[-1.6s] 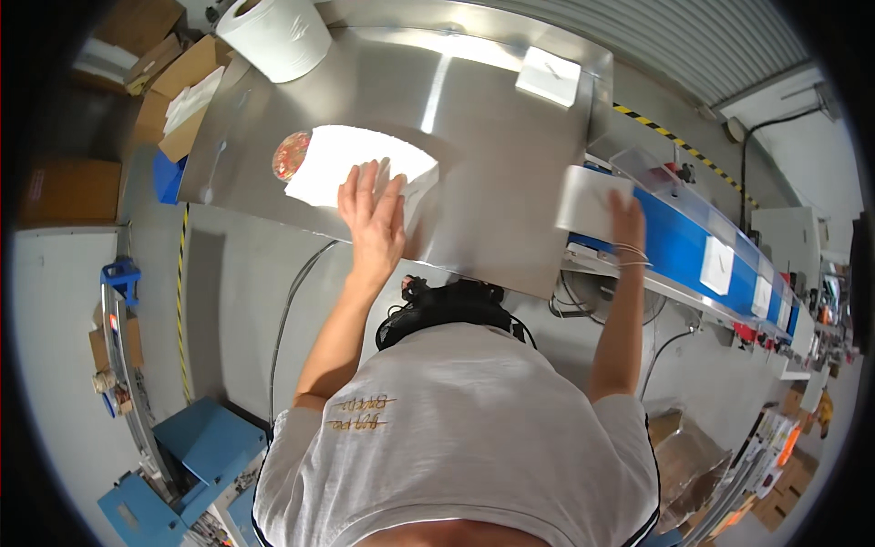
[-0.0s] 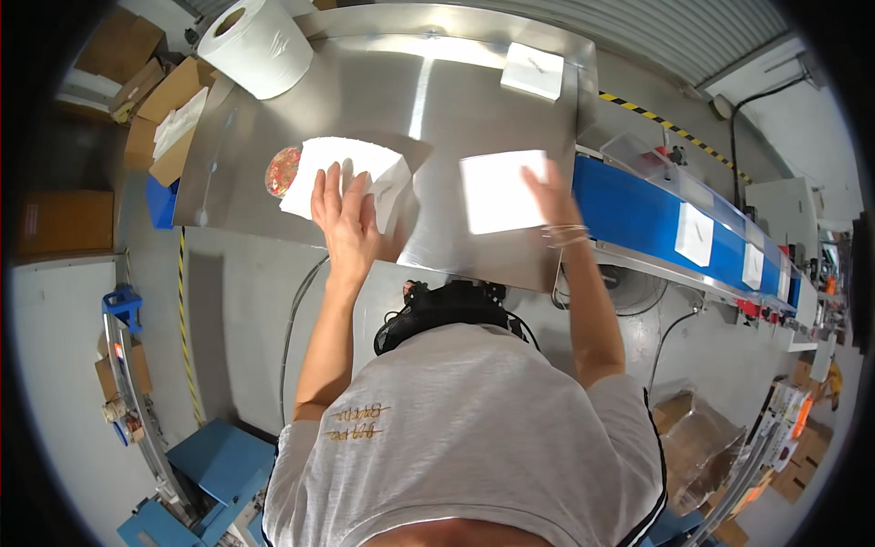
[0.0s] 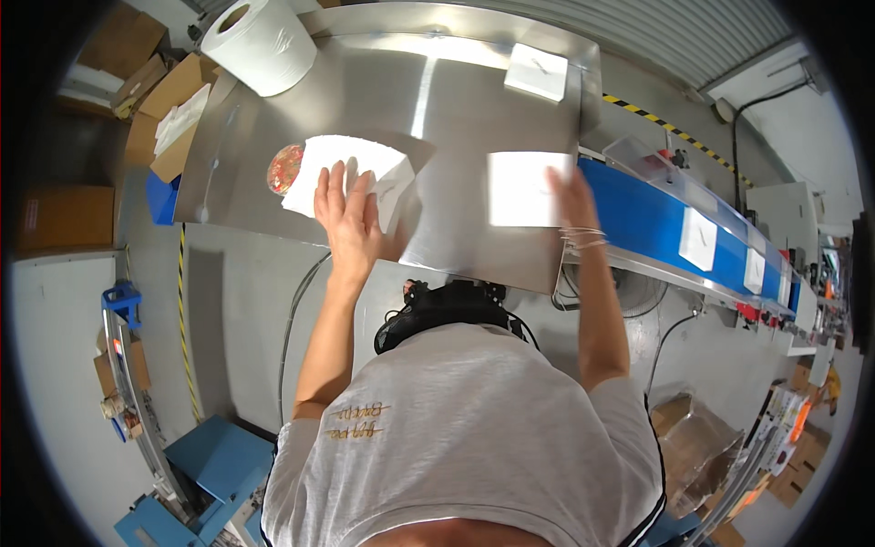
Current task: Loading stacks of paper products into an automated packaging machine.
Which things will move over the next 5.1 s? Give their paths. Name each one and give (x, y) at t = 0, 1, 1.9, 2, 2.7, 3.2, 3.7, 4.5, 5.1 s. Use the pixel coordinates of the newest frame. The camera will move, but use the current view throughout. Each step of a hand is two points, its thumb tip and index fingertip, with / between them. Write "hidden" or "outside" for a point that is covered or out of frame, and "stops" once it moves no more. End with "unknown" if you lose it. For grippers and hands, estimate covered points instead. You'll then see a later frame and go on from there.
bunch of white napkin stacks: (351, 179) (341, 174) (332, 174) (332, 174) (339, 177) (326, 174) (332, 176) (320, 158) (532, 217)
white napkin stack: (528, 189) (767, 281) (767, 281) (767, 281) hidden hidden hidden hidden hidden
white napkin stack: hidden (575, 189) (721, 253) (721, 253) (721, 253) (721, 253) hidden hidden hidden
white napkin stack: hidden hidden (600, 196) (608, 200) (746, 277) (746, 277) (746, 277) hidden hidden
white napkin stack: hidden hidden hidden hidden (543, 188) (661, 223) stops
white napkin stack: hidden hidden hidden hidden hidden hidden (538, 185) (803, 307) (803, 307)
white napkin stack: hidden hidden hidden hidden hidden hidden hidden (375, 178) (661, 218)
left hand: (371, 201)/(369, 176) (361, 197)/(361, 175) (350, 195)/(354, 175) (351, 196)/(354, 176) (337, 191)/(337, 169) (345, 198)/(349, 179) (332, 187)/(328, 165) (326, 188)/(309, 157) (476, 224)/(484, 200)
right hand: (546, 176)/(547, 173) (597, 182)/(599, 182) (610, 197)/(625, 186) (620, 195)/(644, 191) (554, 176)/(565, 172) (436, 186)/(436, 149) (579, 189)/(573, 170) (399, 167)/(407, 156) (669, 207)/(686, 209)

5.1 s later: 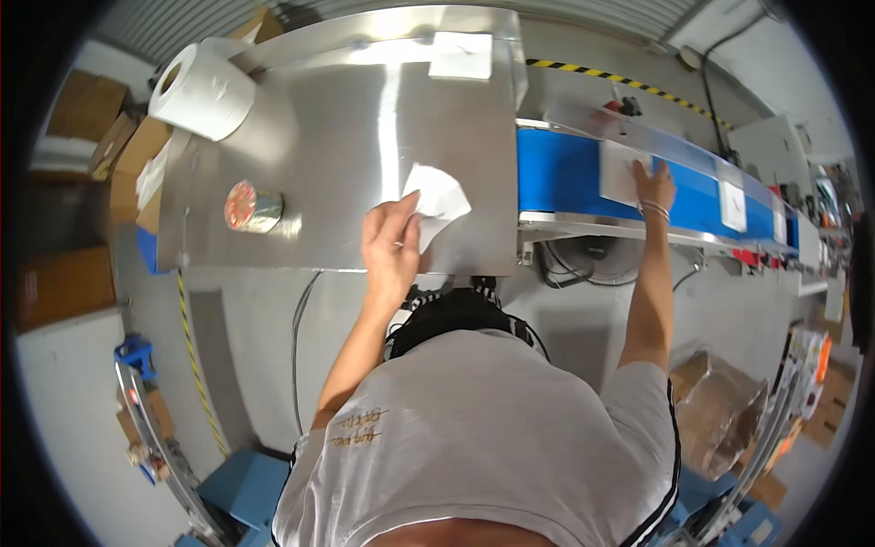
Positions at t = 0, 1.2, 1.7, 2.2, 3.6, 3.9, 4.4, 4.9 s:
bunch of white napkin stacks: (433, 202) (479, 202) (499, 212) (582, 182) (759, 242) (759, 242) (759, 242) hidden
white napkin stack: (625, 174) (709, 198) (709, 198) (709, 198) hidden hidden hidden hidden
white napkin stack: hidden (604, 168) (792, 266) (792, 266) (792, 266) (792, 266) hidden hidden
left hand: (413, 220)/(414, 195) (426, 222)/(434, 200) (443, 223)/(450, 201) (468, 194)/(462, 164) (510, 209)/(520, 195) (511, 206)/(520, 195) (519, 361)/(535, 353) (519, 486)/(536, 480)
right hand: (633, 161)/(653, 159) (597, 163)/(614, 153) (477, 222)/(472, 192) (575, 168)/(577, 162) (476, 327)/(476, 330) (439, 367)/(439, 368) (395, 414)/(396, 409) (382, 443)/(384, 441)

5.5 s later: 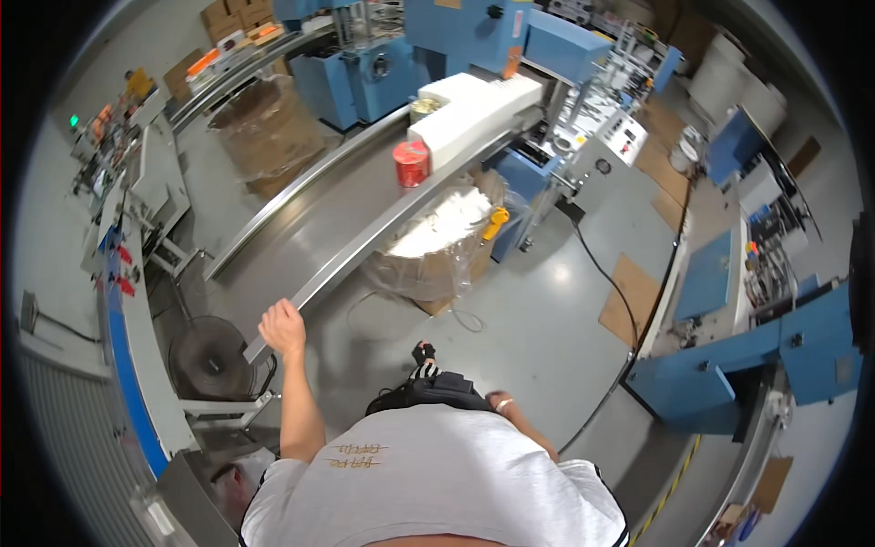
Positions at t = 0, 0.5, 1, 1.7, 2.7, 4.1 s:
left hand: (284, 301)/(284, 307) (285, 306)/(286, 313) (289, 311)/(289, 315) (286, 307)/(284, 310) (340, 228)/(340, 237) (361, 222)/(359, 228)
right hand: (485, 398)/(485, 403) (482, 387)/(485, 389) (493, 361)/(492, 365) (384, 219)/(384, 212) (372, 235)/(377, 235) (376, 212)/(385, 213)

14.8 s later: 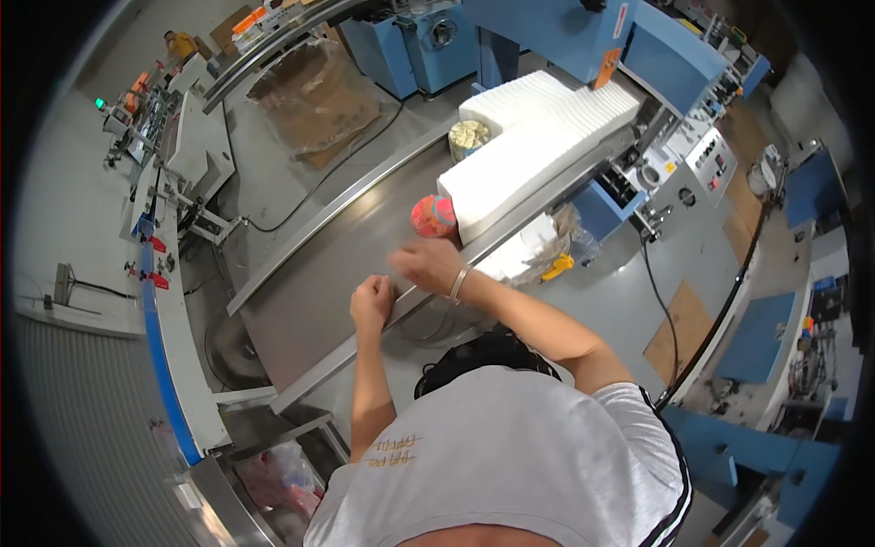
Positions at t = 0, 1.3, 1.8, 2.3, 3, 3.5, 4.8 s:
red can: (435, 219) (435, 219) (399, 208) (377, 204) stops
long row of white napkin stacks: (539, 153) (539, 153) (539, 153) (542, 152) (559, 139) (534, 164) (537, 152)
left hand: (387, 278)/(386, 284) (424, 255)/(399, 227) (409, 221)/(386, 191) (466, 248)/(443, 217) (474, 242)/(430, 224) unknown
right hand: (405, 259)/(401, 252) (438, 258)/(429, 242) (471, 236)/(460, 227) (484, 253)/(474, 241) (598, 151)/(605, 135) (599, 145)/(609, 125) (605, 141)/(603, 125)

